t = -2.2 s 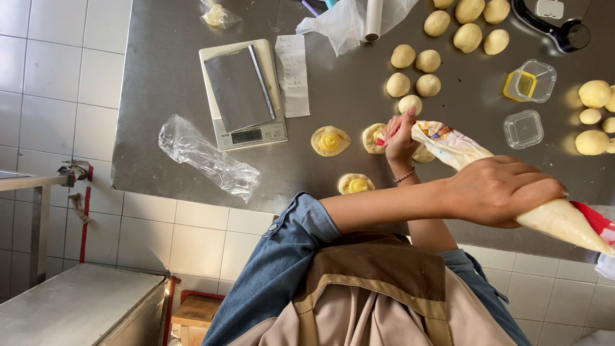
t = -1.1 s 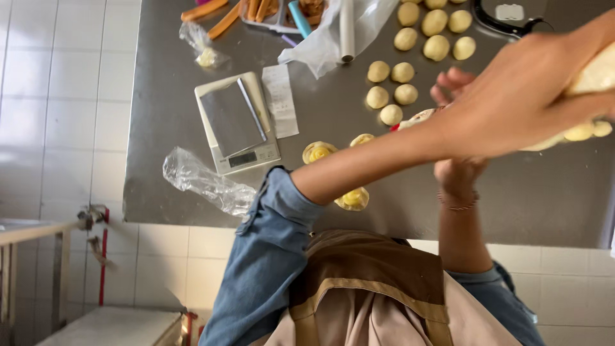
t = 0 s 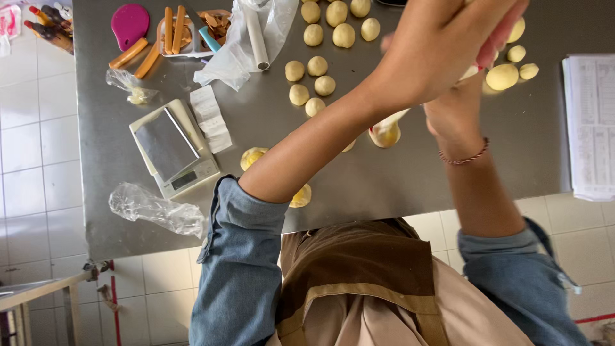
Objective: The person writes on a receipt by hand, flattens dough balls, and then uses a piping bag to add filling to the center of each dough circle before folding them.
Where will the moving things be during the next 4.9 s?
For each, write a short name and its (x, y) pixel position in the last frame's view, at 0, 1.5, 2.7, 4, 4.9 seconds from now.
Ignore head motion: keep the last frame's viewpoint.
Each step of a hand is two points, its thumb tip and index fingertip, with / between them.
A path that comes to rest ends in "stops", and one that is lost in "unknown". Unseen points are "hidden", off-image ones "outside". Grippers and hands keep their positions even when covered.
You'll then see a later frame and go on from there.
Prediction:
piping bag of yellow filling: (459, 69) (421, 16) (417, 37) (407, 33) (474, 48)
left hand: outside/(487, 43) outside (442, 13)/(446, 36) (425, 9)/(430, 36) (501, 25)/(491, 54)
right hand: (397, 80)/(411, 44) (362, 73)/(374, 53) (358, 100)/(359, 116) (365, 96)/(359, 109) (423, 96)/(410, 114)

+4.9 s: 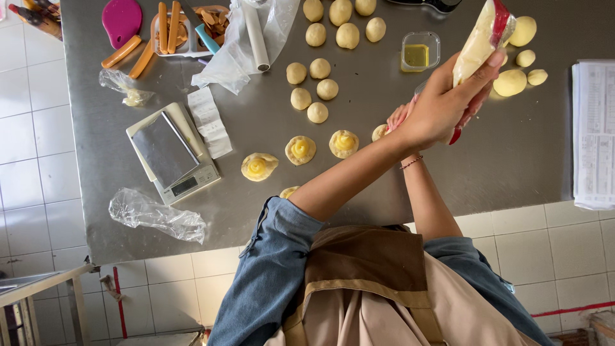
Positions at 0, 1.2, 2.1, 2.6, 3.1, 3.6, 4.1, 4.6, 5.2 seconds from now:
piping bag of yellow filling: (471, 60) (467, 54) (250, 164) outside outside (93, 138) (41, 182) outside outside
clear plastic bag: (158, 215) (158, 215) (158, 215) (158, 215) (158, 215) (151, 213) (57, 189) outside (2, 112)
left hand: (497, 60)/(485, 85) (489, 61)/(487, 81) (125, 171)/(92, 164) (146, 181)/(151, 170) (139, 191)/(114, 161) (142, 200)/(150, 199) (110, 195)/(103, 188) (122, 178)/(112, 164) (132, 177)/(111, 164)
right hand: (418, 99)/(404, 118) (416, 108)/(405, 103) (325, 92)/(309, 70) (170, 212)/(167, 181) (176, 165)/(171, 148) (187, 120)/(189, 111) (178, 151)/(172, 141) (162, 180)/(150, 165) (178, 151)/(170, 149)

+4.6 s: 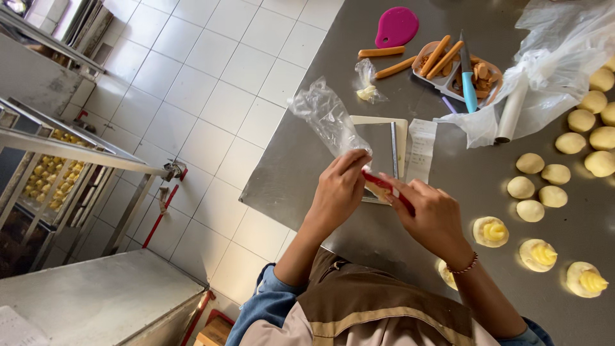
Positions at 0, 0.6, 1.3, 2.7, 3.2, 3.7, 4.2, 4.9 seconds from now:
piping bag of yellow filling: (386, 188) (385, 177) (374, 166) (316, 171) stops
clear plastic bag: (327, 117) (377, 85) (368, 136) (322, 163) stops
dough circle with yellow filling: (439, 224) (439, 224) (439, 224) (439, 224) (439, 224) (439, 224) (439, 224) (419, 218)
left hand: (361, 173)/(367, 158) (368, 178)/(374, 162) (377, 204)/(371, 181) (419, 222)/(422, 206) (410, 215)/(415, 191) (426, 203)/(434, 180) (441, 211)/(450, 191) (402, 214)/(400, 210)
right hand: (388, 198)/(384, 177) (404, 177)/(391, 166) (376, 187)/(388, 166) (449, 222)/(451, 222) (450, 238)/(462, 226) (448, 240)/(457, 230) (439, 233)/(450, 221) (435, 225)/(438, 220)

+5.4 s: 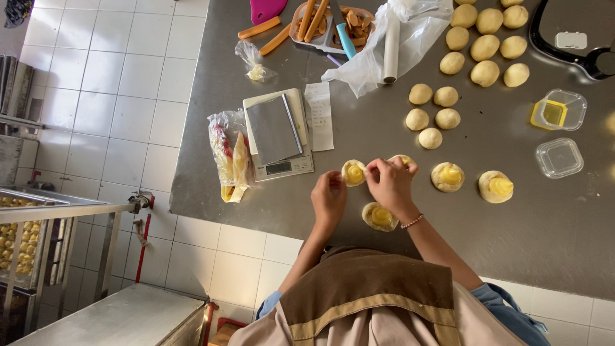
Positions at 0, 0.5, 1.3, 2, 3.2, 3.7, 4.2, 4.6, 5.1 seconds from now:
left hand: (340, 180)/(337, 173) (351, 177)/(351, 165) (348, 167)/(347, 162) (351, 171)/(351, 166) (350, 190)/(352, 183) (348, 188)/(353, 180) (350, 175)/(347, 168) (349, 175)/(345, 164) (343, 159)/(368, 160)
right hand: (366, 172)/(370, 173) (361, 179)/(353, 170) (345, 193)/(371, 189) (359, 199)/(364, 200) (350, 164)/(350, 162) (346, 144)/(349, 142) (360, 181)/(355, 173) (357, 171)/(359, 168) (360, 179)/(355, 166)

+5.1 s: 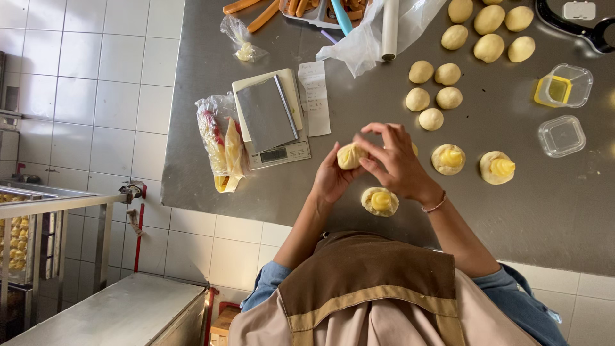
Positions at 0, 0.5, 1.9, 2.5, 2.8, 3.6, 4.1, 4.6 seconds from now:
dough circle with yellow filling: (351, 156) (351, 146) (348, 151) (346, 148) (348, 144) (339, 160) (336, 155) (345, 158)
left hand: (340, 142)/(366, 143) (332, 142)/(351, 132) (323, 142)/(343, 125) (327, 140)/(348, 132) (330, 138)/(349, 127) (328, 149)/(341, 151) (310, 136)/(338, 134) (330, 132)/(353, 142)
right hand: (358, 163)/(352, 150) (351, 165)/(358, 155) (353, 141)/(355, 136) (359, 151)/(364, 144) (355, 162)/(358, 151) (346, 173)/(341, 136) (347, 155)/(342, 146) (350, 163)/(343, 146)

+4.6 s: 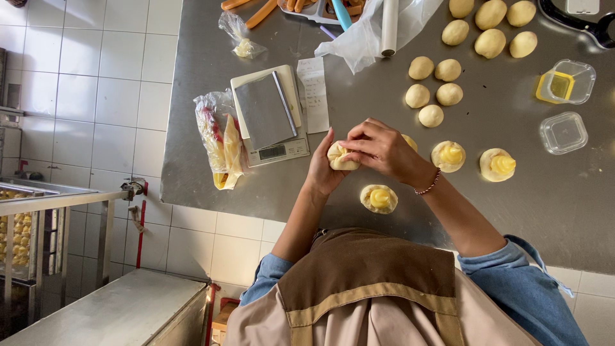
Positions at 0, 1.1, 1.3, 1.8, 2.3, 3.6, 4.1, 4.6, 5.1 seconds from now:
dough circle with yellow filling: (342, 156) (349, 167) (351, 167) (347, 162) (350, 173) (357, 166) (354, 167) (362, 177) (353, 146)
left hand: (328, 130)/(351, 140) (322, 123)/(372, 128) (332, 122)/(376, 140) (347, 130)/(365, 140) (331, 128)/(375, 148) (350, 144)/(370, 135) (352, 143)/(369, 146) (372, 171)/(378, 161) (340, 128)/(361, 113)
right hand: (347, 161)/(339, 144) (351, 172)/(353, 151) (354, 167)/(346, 159) (356, 181)/(343, 152) (352, 181)/(343, 162) (360, 162)/(360, 139) (363, 174)/(354, 157) (362, 163)/(362, 157) (340, 174)/(359, 117)

